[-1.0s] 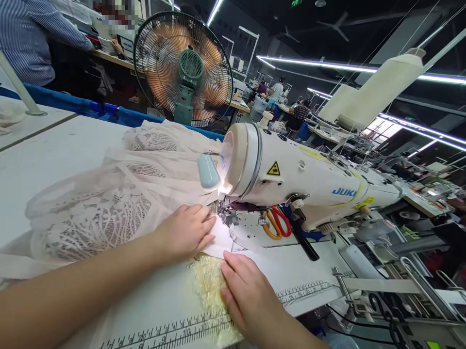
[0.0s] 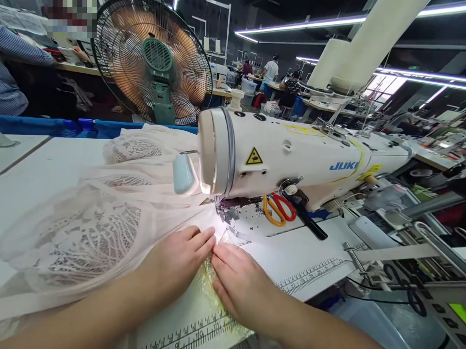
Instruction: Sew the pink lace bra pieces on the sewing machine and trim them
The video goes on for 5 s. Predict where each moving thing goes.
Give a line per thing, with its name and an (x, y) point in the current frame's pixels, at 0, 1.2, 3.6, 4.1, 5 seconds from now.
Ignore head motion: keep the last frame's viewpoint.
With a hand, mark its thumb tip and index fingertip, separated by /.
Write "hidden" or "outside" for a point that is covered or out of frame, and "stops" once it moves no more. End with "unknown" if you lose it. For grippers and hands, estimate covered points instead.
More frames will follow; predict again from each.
pink lace bra piece: (91, 244) (69, 237) (125, 289) (100, 253) (103, 243)
left hand: (199, 250)/(213, 244) (201, 228)/(205, 222) (209, 223)/(207, 227) (208, 249)/(213, 231) (210, 239)/(213, 226)
right hand: (215, 281)/(206, 262) (188, 331)/(178, 312) (207, 250)/(196, 239) (210, 266)/(209, 246) (223, 277)/(219, 255)

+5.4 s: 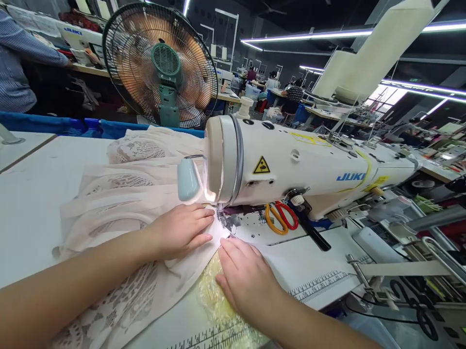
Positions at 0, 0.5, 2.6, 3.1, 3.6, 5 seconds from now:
pink lace bra piece: (120, 223) (106, 237) (148, 151) stops
pink lace bra piece: hidden hidden outside outside (103, 267) (101, 240)
left hand: (211, 234)/(213, 224) (196, 259)/(216, 255) outside unknown

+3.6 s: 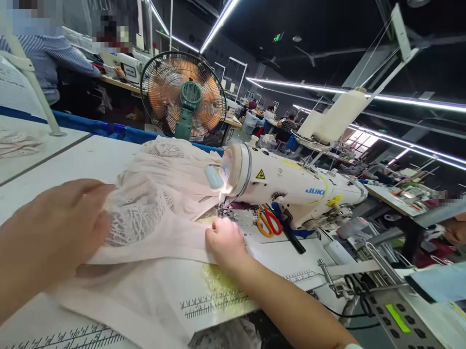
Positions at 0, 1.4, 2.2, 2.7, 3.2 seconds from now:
pink lace bra piece: (142, 233) (141, 214) (148, 209) (150, 208) (152, 203)
left hand: (108, 216)/(118, 189) (216, 230)/(215, 222) (207, 232)/(215, 233) (211, 233)/(215, 228) (211, 224)/(212, 221)
right hand: (212, 233)/(208, 235) (226, 271)/(220, 255) (213, 257)/(214, 242) (221, 265)/(215, 255) (220, 265)/(215, 255)

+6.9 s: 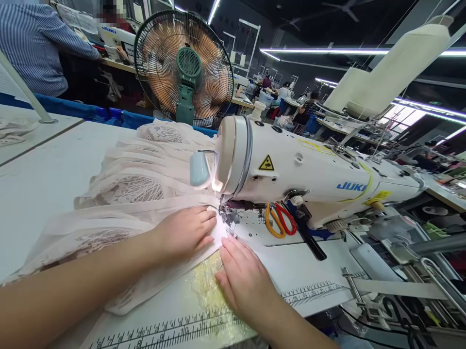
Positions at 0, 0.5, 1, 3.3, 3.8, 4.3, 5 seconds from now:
pink lace bra piece: (116, 221) (122, 215) (125, 210) (159, 151) stops
pink lace bra piece: hidden hidden hidden hidden outside (81, 239) (102, 224)
left hand: (212, 237)/(215, 223) (214, 230)/(215, 219) (208, 247)/(212, 242) unknown
right hand: (218, 271)/(217, 249) (216, 268)/(216, 245) (214, 258)/(216, 238) unknown

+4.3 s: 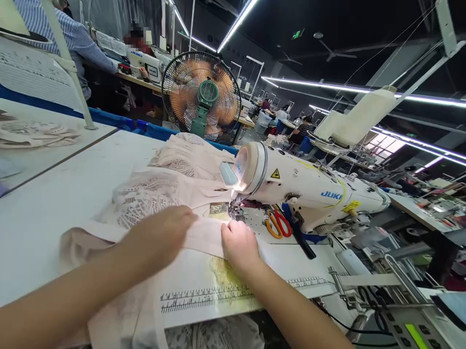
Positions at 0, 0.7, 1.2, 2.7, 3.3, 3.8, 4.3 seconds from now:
pink lace bra piece: (138, 218) (151, 209) (153, 200) (166, 190) (156, 191) (167, 235) (171, 232)
left hand: (177, 223)/(191, 219) (224, 229)/(225, 220) (224, 222)/(225, 215) (219, 219)/(222, 215) (208, 210)/(213, 208) (137, 212)/(149, 197) unknown
right hand: (229, 236)/(222, 237) (240, 265)/(232, 253) (231, 260)/(225, 247) (235, 257)/(226, 251) (152, 307)/(160, 294) (216, 321)/(208, 297) (239, 252)/(244, 263)

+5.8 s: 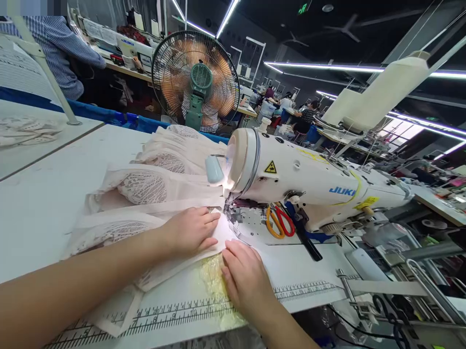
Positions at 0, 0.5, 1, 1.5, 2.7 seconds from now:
pink lace bra piece: (135, 215) (139, 209) (140, 206) (143, 203) (146, 195)
right hand: (227, 266)/(219, 254) (229, 262)/(222, 249) (231, 262)/(224, 249) (231, 261)/(223, 249) (235, 260)/(228, 247)

